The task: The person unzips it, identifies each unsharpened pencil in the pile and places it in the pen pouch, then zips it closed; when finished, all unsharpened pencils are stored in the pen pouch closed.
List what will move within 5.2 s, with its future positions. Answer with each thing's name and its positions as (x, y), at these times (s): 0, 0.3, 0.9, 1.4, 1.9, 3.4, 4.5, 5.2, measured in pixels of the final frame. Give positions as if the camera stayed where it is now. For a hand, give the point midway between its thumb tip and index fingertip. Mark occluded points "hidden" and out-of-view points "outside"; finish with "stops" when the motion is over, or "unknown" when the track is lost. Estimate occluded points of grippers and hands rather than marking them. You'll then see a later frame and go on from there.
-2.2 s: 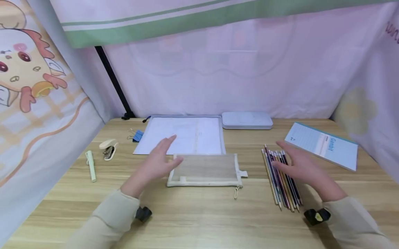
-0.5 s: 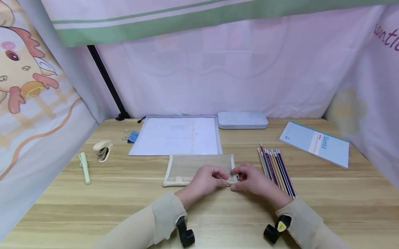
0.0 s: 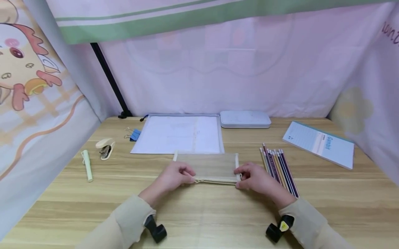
translucent mesh zipper pen pouch: (206, 167) (205, 168) (204, 167) (208, 168) (209, 169) (201, 180) stops
bunch of dark striped sharpened pencils: (289, 175) (289, 175) (289, 175) (289, 175) (289, 175) (292, 182) (295, 186) (297, 188)
left hand: (192, 177) (166, 176) (166, 164) (207, 170) (209, 176) (201, 174) stops
right hand: (232, 178) (233, 178) (232, 177) (233, 177) (232, 178) (280, 173) (275, 173) (277, 172)

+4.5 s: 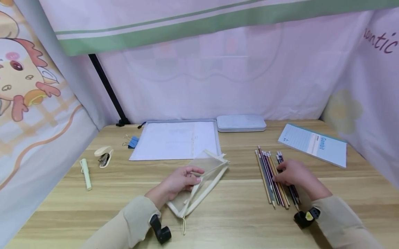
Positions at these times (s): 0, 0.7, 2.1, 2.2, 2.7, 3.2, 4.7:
translucent mesh zipper pen pouch: (201, 183) (201, 183) (207, 181) (206, 180) (205, 177) (205, 176) (212, 181)
yellow unsharpened pencil: (277, 181) (277, 181) (277, 181) (277, 181) (277, 181) (277, 177) (219, 172)
left hand: (199, 177) (199, 177) (209, 168) (208, 168) (205, 165) (205, 164) (214, 165)
right hand: (272, 174) (274, 173) (229, 167) (241, 163) (273, 172) (271, 173) (218, 170)

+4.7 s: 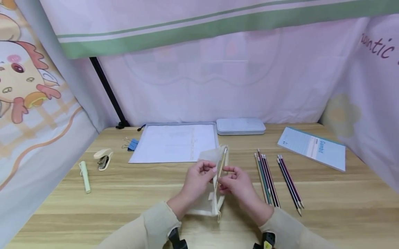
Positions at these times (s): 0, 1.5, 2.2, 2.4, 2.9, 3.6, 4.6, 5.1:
red striped unsharpened pencil: (272, 182) (275, 184) (245, 164) (229, 171) (219, 173) hidden hidden hidden
left hand: (214, 168) (205, 164) (209, 167) stops
right hand: (218, 173) (268, 178) (245, 157) (229, 163) (219, 171) (263, 171) (266, 174) (267, 174)

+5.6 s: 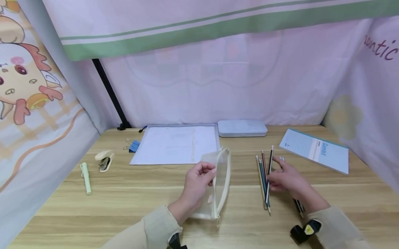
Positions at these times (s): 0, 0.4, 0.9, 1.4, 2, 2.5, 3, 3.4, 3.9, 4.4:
black unsharpened pencil: (269, 176) (239, 174) (229, 183) (226, 175) hidden hidden hidden hidden hidden hidden
yellow unsharpened pencil: (261, 183) (261, 183) (261, 183) (261, 183) (261, 183) (261, 183) (264, 181) (268, 179) (264, 174) (240, 173)
green sharpened pencil: (264, 187) (264, 187) (264, 187) (264, 187) (264, 187) (267, 192) (269, 191) (266, 179) stops
red sharpened pencil: (266, 173) (266, 173) (266, 173) (266, 173) (266, 173) (265, 169) (270, 159) (279, 174) stops
right hand: (266, 166) (240, 167) (229, 174) (224, 179) (250, 170) (252, 173) (258, 172) (261, 172) (258, 164) (239, 166)

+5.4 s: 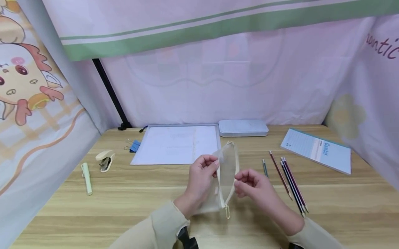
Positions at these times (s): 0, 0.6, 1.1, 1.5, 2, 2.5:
translucent mesh zipper pen pouch: (223, 178) (226, 171) (226, 171) (228, 165) (229, 166) hidden
left hand: (215, 161) (216, 153) (216, 157) (218, 188) (223, 192) unknown
right hand: (230, 182) (224, 200) (225, 197) (224, 191) (223, 186) unknown

